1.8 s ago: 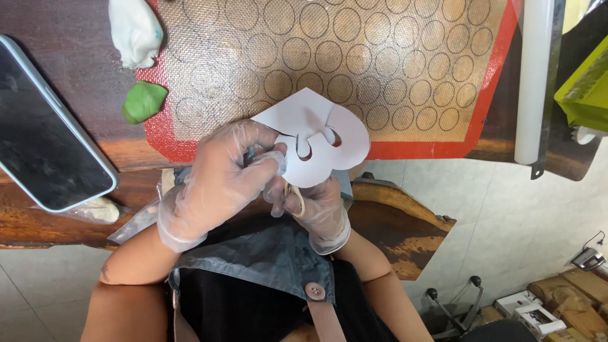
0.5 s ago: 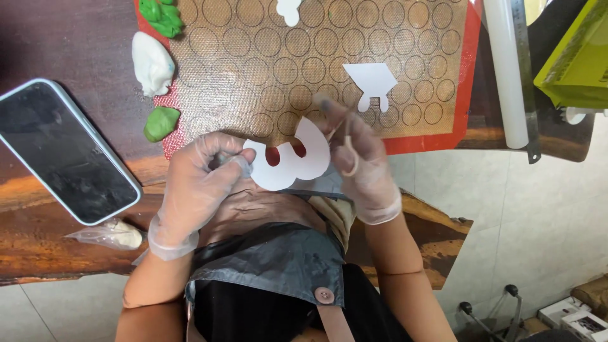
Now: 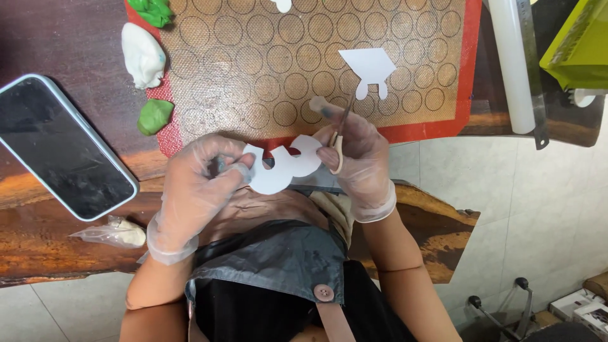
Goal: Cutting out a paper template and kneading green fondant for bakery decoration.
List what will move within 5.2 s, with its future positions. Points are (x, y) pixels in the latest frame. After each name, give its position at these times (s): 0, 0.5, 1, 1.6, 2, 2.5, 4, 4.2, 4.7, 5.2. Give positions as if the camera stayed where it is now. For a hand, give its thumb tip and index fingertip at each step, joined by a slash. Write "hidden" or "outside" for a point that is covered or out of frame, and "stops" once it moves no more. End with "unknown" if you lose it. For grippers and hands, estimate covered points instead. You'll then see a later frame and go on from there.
white paper number 3 template: (284, 165) (290, 188) (302, 182) (283, 147) (293, 175) (267, 142) (257, 146) (255, 155) stops
small cream-handled scissors: (338, 136) (332, 161) (329, 150) (337, 139) (319, 167) (315, 175) (295, 189) stops
left hand: (250, 170)/(248, 160) (283, 184)/(284, 159) (288, 192)/(289, 175) (283, 164)/(285, 144) (284, 185)/(288, 152) (268, 159)/(255, 162) (257, 164)/(242, 162) (269, 170)/(244, 159) (270, 168)/(243, 159) (270, 165)/(243, 158)
right hand: (315, 152)/(328, 104) (296, 182)/(310, 128) (302, 169)/(306, 120) (313, 159)/(323, 105) (311, 183)/(295, 137) (310, 207)/(302, 142) (281, 216)/(277, 171) (282, 218)/(279, 174) (280, 213)/(280, 174) (280, 209)/(284, 171)

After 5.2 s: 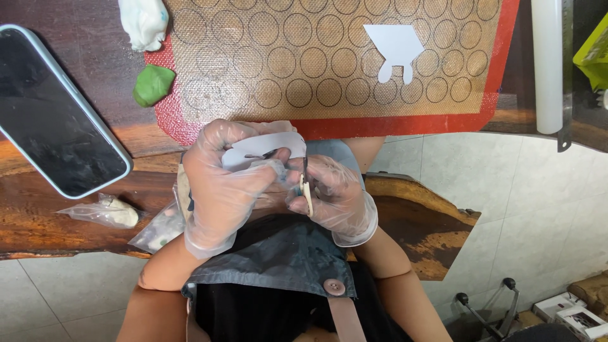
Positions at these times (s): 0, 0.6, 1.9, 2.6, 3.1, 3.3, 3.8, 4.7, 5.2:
left hand: (281, 159)/(253, 150) (281, 168)/(257, 147) (270, 167)/(263, 128) (268, 173)/(266, 130) (265, 176)/(267, 130) (266, 177)/(268, 130) (272, 178)/(271, 130) (271, 179)/(276, 130) (264, 172)/(265, 128)

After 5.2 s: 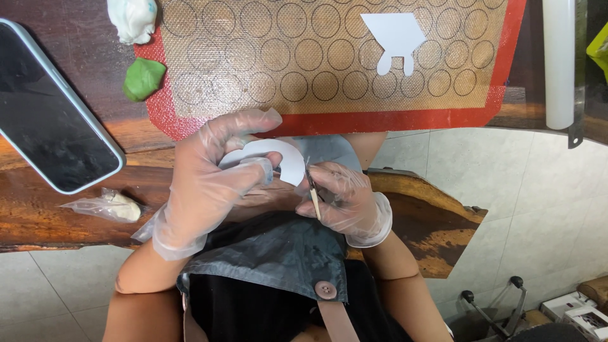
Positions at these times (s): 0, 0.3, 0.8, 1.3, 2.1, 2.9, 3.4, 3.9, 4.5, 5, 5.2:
white paper number 3 template: (266, 148) (267, 148) (267, 153) (268, 155) (269, 159) (272, 166) (270, 171) (269, 173) (269, 176) (269, 177) (263, 163)
left hand: (266, 170)/(267, 124) (265, 171)/(268, 124) (270, 178)/(272, 132) (267, 181)/(276, 130) (268, 183)/(278, 132) (275, 191)/(281, 124) (268, 197)/(285, 128) (266, 197)/(288, 128) (275, 201)/(292, 133) (265, 205)/(291, 129) (267, 200)/(258, 91)

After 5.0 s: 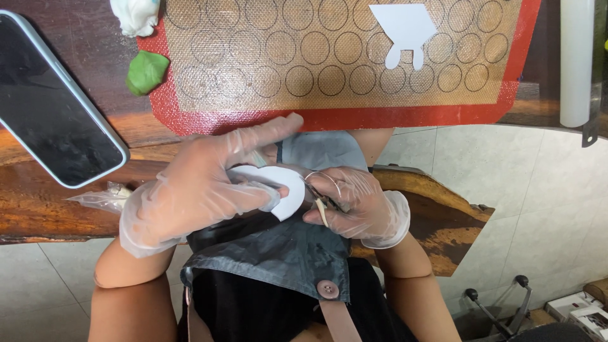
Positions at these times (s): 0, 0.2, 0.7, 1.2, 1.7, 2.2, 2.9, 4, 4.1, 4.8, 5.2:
white paper number 3 template: (272, 175) (265, 161) (268, 148) (269, 148) (270, 147) (269, 150) (271, 159) (272, 165) (272, 165) (272, 170) (274, 174)
left hand: (267, 204)/(294, 126) (268, 199)/(260, 87) (282, 162)/(243, 97) (276, 167)/(252, 105) (277, 168)/(252, 104) (276, 170)/(255, 109) (278, 180)/(264, 110) (277, 188)/(273, 119) (274, 187)/(272, 117) (274, 193)/(275, 118) (270, 195)/(279, 122)

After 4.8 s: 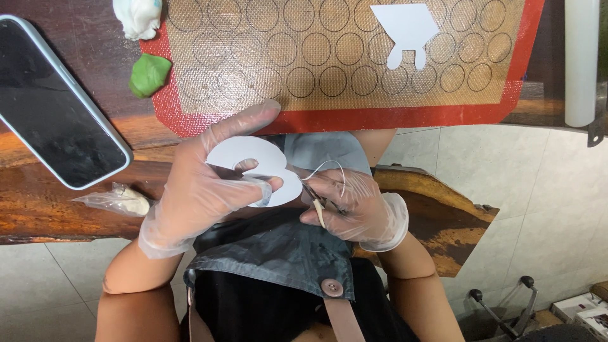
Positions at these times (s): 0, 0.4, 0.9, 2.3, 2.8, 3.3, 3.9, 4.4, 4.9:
white paper number 3 template: (271, 168) (272, 172) (274, 177) (281, 188) (281, 190) (282, 191) (283, 192) (287, 190) (292, 184)
small cream-handled scissors: (316, 200) (317, 203) (318, 205) (320, 209) (319, 207) (318, 209) stops
left hand: (272, 192)/(273, 117) (269, 193)/(277, 121) (265, 200)/(283, 126) (266, 210)/(290, 136) (265, 210)/(290, 135) (267, 212)/(291, 134) (270, 212)/(292, 137) (271, 194)/(283, 129) (276, 181)/(276, 120)
right hand: (301, 218)/(305, 183) (303, 221)/(301, 185) (306, 223)/(304, 187) (313, 226)/(309, 193) (311, 225)/(302, 192) (310, 227)/(303, 195) (310, 226)/(304, 195) (314, 227)/(307, 194) (319, 246)/(299, 203)

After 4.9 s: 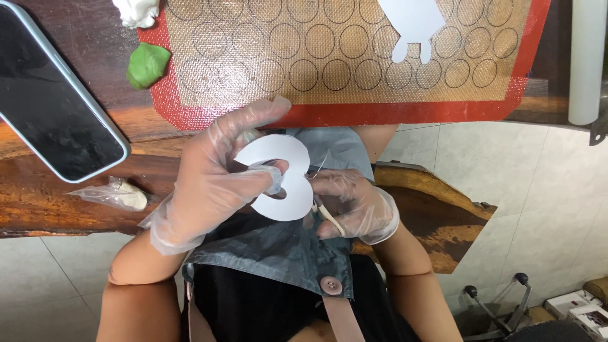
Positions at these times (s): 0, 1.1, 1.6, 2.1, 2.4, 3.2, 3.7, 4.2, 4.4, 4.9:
white paper number 3 template: (295, 177) (300, 167) (300, 164) (298, 164) (301, 165) (299, 168) (301, 170) (301, 172) (300, 173) (299, 176)
small cream-handled scissors: (321, 208) (317, 213) (315, 211) (314, 216) (316, 220) (320, 222) stops
left hand: (278, 174)/(280, 111) (284, 163)/(284, 111) (281, 163)/(271, 117) (281, 160)/(274, 115) (285, 165)/(272, 117) (282, 169)/(274, 125) (283, 172)/(275, 128) (284, 173)/(276, 126) (283, 173)/(275, 124) (281, 179)/(279, 123)
right hand: (320, 240)/(301, 196) (304, 233)/(297, 180) (298, 225)/(296, 176) (294, 225)/(297, 186) (290, 220)/(299, 175) (294, 222)/(298, 181) (289, 215)/(298, 187) (291, 217)/(297, 192) (290, 222)/(299, 189) (294, 218)/(301, 186)

